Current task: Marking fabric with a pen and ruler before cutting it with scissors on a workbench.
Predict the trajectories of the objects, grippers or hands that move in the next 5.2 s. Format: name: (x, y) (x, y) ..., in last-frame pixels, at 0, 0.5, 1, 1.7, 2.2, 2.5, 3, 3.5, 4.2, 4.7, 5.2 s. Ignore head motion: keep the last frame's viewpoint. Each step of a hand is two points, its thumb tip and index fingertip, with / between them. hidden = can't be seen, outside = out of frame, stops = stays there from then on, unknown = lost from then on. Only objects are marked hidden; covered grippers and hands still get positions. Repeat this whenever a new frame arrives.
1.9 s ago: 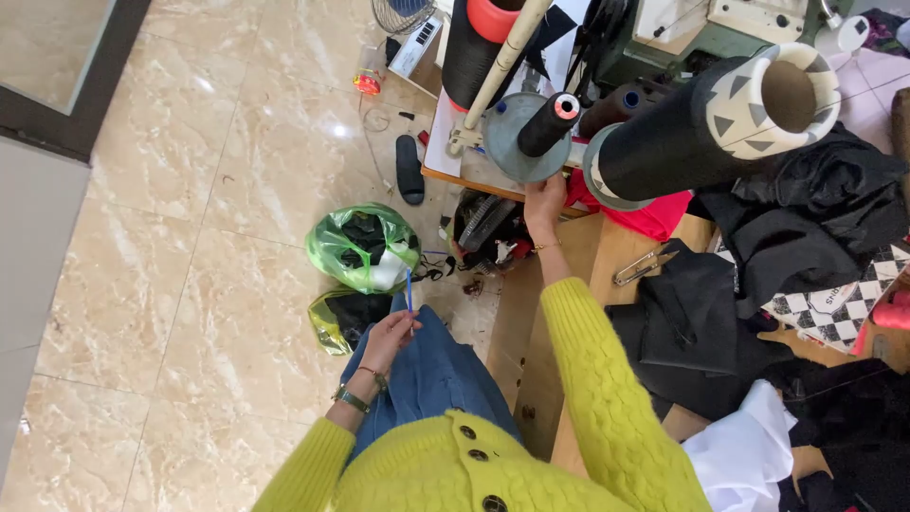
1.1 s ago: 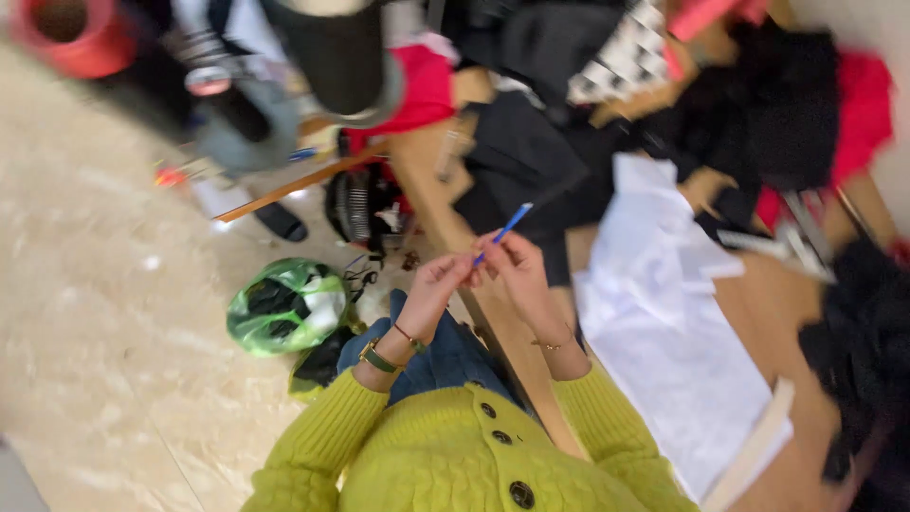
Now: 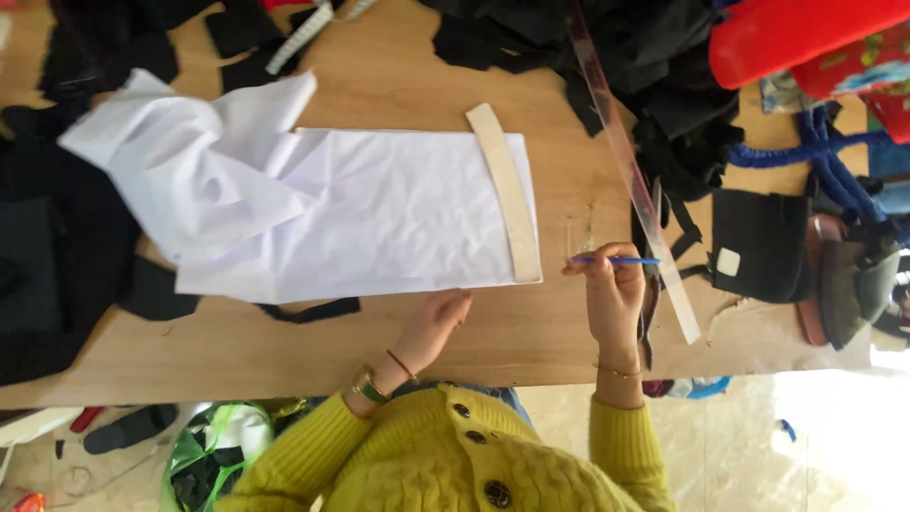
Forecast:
blue pen: (614, 260) (594, 246) (576, 214) (556, 203) (560, 236) (567, 268) (569, 263) (565, 276) (564, 272) (576, 281) (566, 255)
left hand: (465, 301)/(459, 327) (522, 237)/(509, 214) (524, 232)/(509, 167) (520, 245)/(508, 174) (521, 246)/(509, 174) (520, 247)/(508, 174) (522, 252)/(508, 174) (522, 252)/(514, 184) (528, 275)/(518, 211) stops
right hand: (604, 258)/(601, 258) (596, 241)/(580, 234) (579, 210)/(569, 204) (551, 203)/(549, 198) (553, 235)/(553, 235) (559, 265)/(558, 267) (562, 262)/(561, 262) (558, 273)/(558, 273) (558, 270)/(558, 270) (565, 278)/(564, 279) (561, 256)/(556, 250)

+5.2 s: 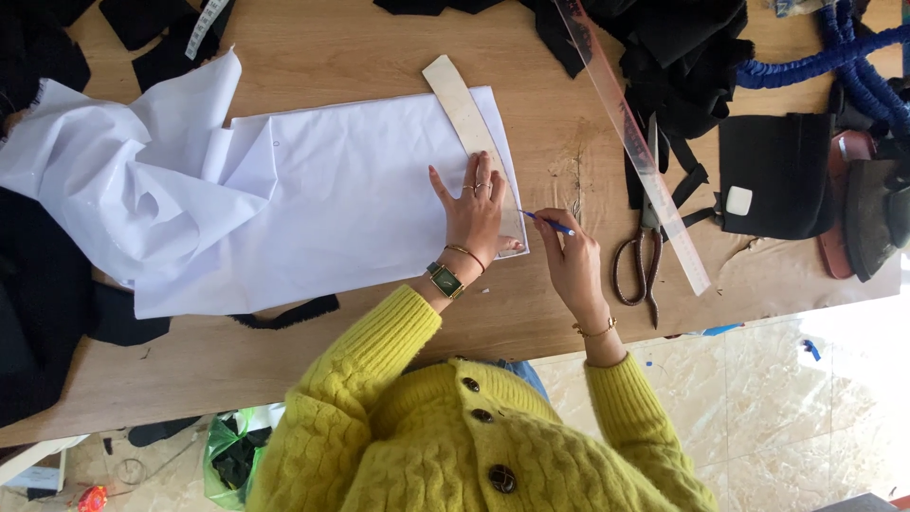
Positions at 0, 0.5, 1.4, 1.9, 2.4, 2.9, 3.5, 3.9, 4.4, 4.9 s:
blue pen: (549, 222) (536, 196) (561, 255) (520, 220) (518, 221) (521, 221) (532, 207) (490, 118) (464, 108) (460, 110)
left hand: (518, 243)/(498, 176) (519, 243)/(498, 177) (518, 244)/(497, 175) (516, 241)/(496, 174) (487, 180)/(478, 142) (462, 128)/(468, 119) (495, 192)/(488, 154) (517, 223)/(489, 153) (520, 224)/(496, 155) (519, 226)/(498, 147)
right hand: (543, 223)/(538, 217) (532, 198)/(526, 189) (551, 255)/(546, 253) (516, 230)/(511, 202) (514, 233)/(508, 202) (515, 232)/(512, 203) (528, 217)/(519, 200) (485, 115)/(480, 118) (459, 104)/(457, 108) (453, 108)/(453, 109)

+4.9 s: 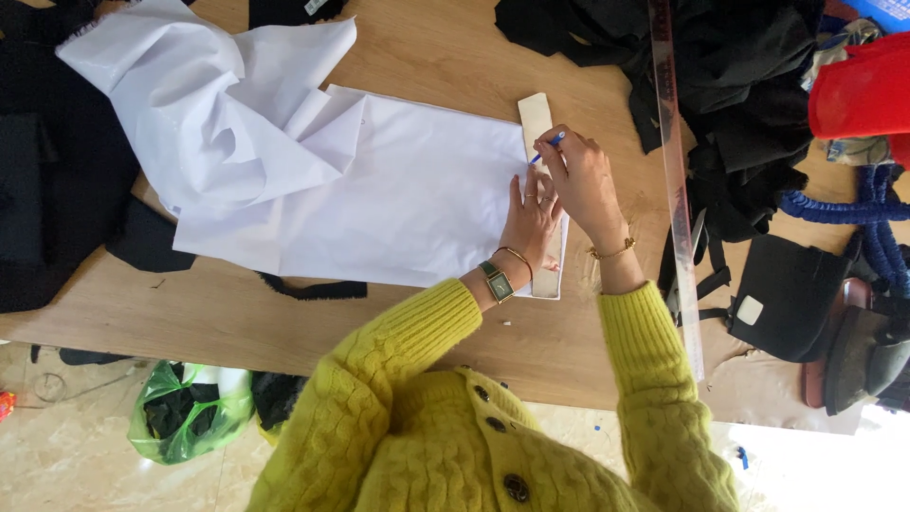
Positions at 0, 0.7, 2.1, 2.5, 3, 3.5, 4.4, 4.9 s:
blue pen: (546, 149) (541, 116) (556, 187) (548, 181) (553, 211) (556, 242) (558, 286) (559, 287)
left hand: (552, 270)/(559, 191) (554, 268)/(555, 199) (533, 172)/(543, 171) (536, 163)/(541, 170) (528, 190)/(541, 169) (563, 180)/(564, 179) (571, 176)/(555, 169) (560, 188)/(550, 173)
right hand: (540, 145)/(540, 146) (536, 114)/(533, 117) (564, 195)/(557, 184) (549, 190)/(543, 175) (556, 217)/(552, 211) (561, 248)/(555, 243) (567, 294)/(560, 289) (566, 293)/(558, 285)

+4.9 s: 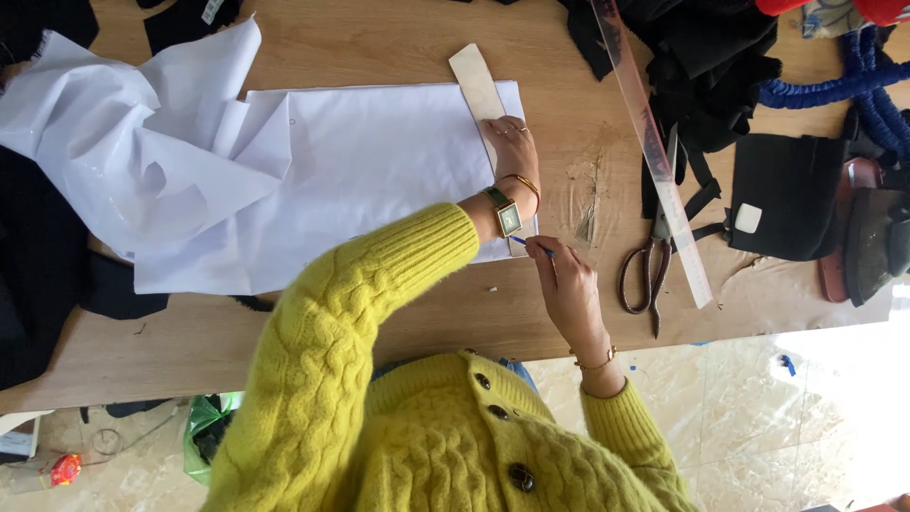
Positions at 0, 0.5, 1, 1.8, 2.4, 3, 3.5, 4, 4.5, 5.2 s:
blue pen: (530, 245) (530, 255) (538, 242) (533, 253) (557, 271) (533, 183) (552, 179) (641, 238) (583, 275) (503, 288)
curved cream cardboard template: (505, 148) (505, 146) (504, 147) (503, 147) (505, 147) (501, 143) (511, 136) (589, 147) (555, 143) (555, 143)
left hand: (519, 141)/(507, 128) (517, 146)/(505, 130) (516, 145)/(505, 129) (511, 157)/(503, 137) (515, 163)/(504, 138) (487, 268)/(471, 244) (489, 293)/(489, 279) (497, 283)/(488, 282) (490, 288)/(488, 284) (440, 272)/(450, 280)
right hand: (539, 249)/(530, 242) (541, 260)/(532, 256) (538, 243)/(530, 237) (540, 254)/(532, 249) (564, 267)/(552, 264) (507, 199)/(533, 172) (524, 182)/(541, 175) (641, 231)/(623, 220) (631, 273)/(590, 270) (531, 291)/(501, 293)

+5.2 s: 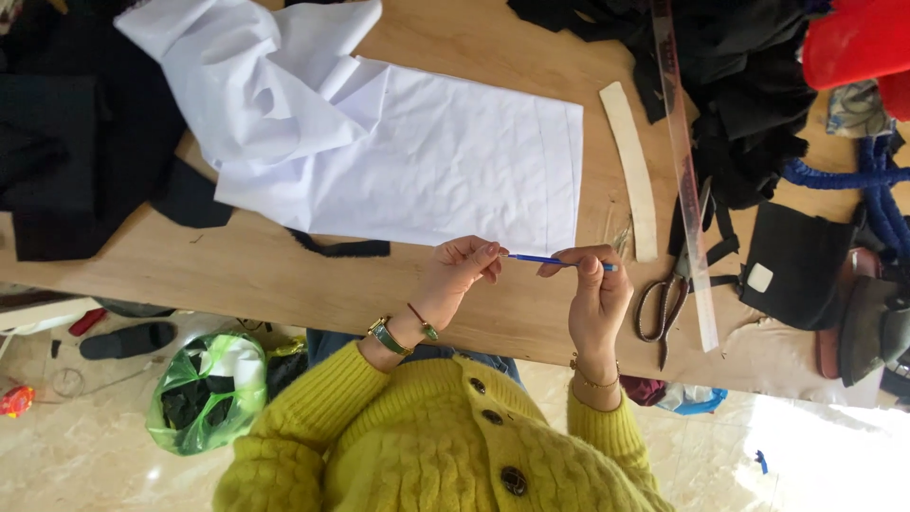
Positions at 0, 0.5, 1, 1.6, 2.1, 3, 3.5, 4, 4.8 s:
blue pen: (560, 262) (425, 245) hidden hidden hidden hidden hidden hidden hidden
large tailor's scissors: (682, 267) (682, 267) (682, 267) (682, 267) (682, 267) (686, 268) (660, 306) (598, 361) (578, 337)
left hand: (498, 243)/(504, 255) (376, 220)/(392, 223) (23, 327)/(50, 312) outside (157, 269)/(138, 262) (547, 292)/(563, 253) (541, 263)/(555, 255) (553, 269)/(568, 252) (552, 260)/(563, 252)
right hand: (597, 257)/(561, 262) (433, 246)/(418, 244) (228, 295)/(202, 277) (173, 317)/(154, 307) (316, 267)/(307, 247) (663, 318)/(702, 290) (662, 357)/(665, 328) (638, 406)/(601, 364) (585, 368)/(577, 337)

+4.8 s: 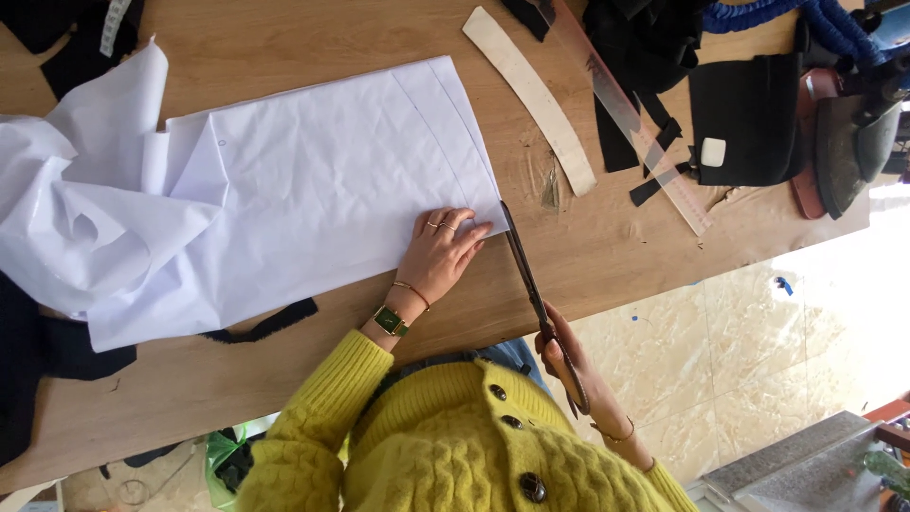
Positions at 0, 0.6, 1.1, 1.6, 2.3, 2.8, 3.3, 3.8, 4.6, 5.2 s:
large tailor's scissors: (537, 304) (538, 307) (536, 306) (533, 291) (533, 289) (528, 268) (526, 265) (520, 246) (508, 218) (509, 214)
left hand: (481, 242)/(489, 228) (482, 243)/(487, 227) (482, 244)/(488, 225) (475, 239)/(482, 220) (480, 242)/(485, 220) (480, 239)/(484, 214) (478, 241)/(482, 216) (477, 240)/(480, 213) stops
right hand: (549, 341)/(537, 304) (552, 324)/(525, 331) (544, 321)/(525, 339) (542, 312)/(523, 321) (542, 307)/(526, 322) (536, 287)/(522, 300) (539, 285)/(528, 303) (529, 264)/(523, 285) (522, 240)/(518, 264) (523, 234)/(520, 261)

